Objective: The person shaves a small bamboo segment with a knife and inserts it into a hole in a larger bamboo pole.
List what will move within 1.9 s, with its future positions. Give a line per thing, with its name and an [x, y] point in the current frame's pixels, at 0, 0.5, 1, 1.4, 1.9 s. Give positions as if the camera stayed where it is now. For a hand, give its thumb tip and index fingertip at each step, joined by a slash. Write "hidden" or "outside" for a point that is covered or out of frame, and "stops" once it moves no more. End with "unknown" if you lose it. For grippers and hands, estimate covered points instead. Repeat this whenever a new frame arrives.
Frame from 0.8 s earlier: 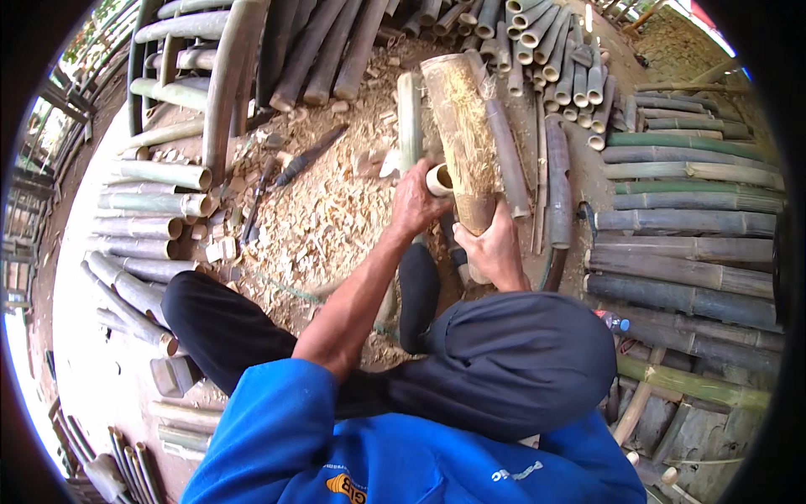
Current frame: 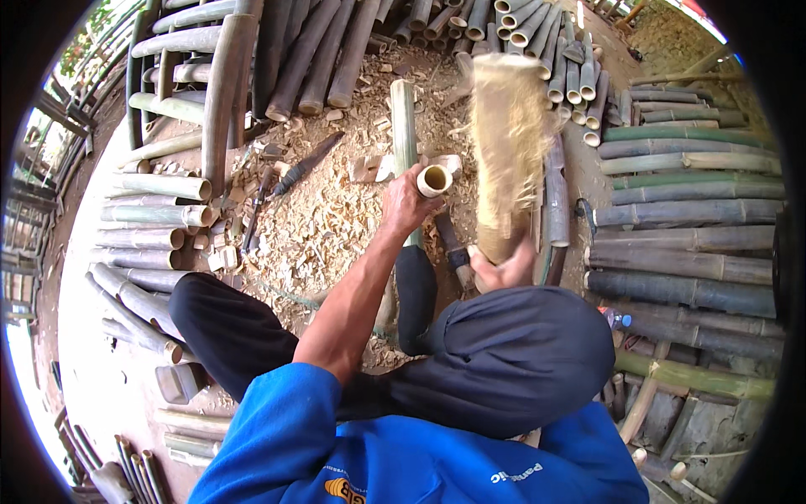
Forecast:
wooden club mallet: [506, 151] [481, 196] hidden hidden hidden
short tan bamboo segment: [428, 185] [422, 190] [309, 180] [326, 201] [342, 170]
green bamboo pole with a hole: [405, 161] [405, 161] [348, 209] [340, 235] [361, 212]
left hand: [441, 197]/[427, 177] [433, 208]/[418, 183] [311, 184]/[309, 159] [324, 209]/[330, 179] [363, 188]/[345, 175]
right hand: [474, 250]/[494, 218] [494, 286]/[516, 248] [488, 401]/[510, 382] [486, 392]/[505, 373] [468, 323]/[483, 302]

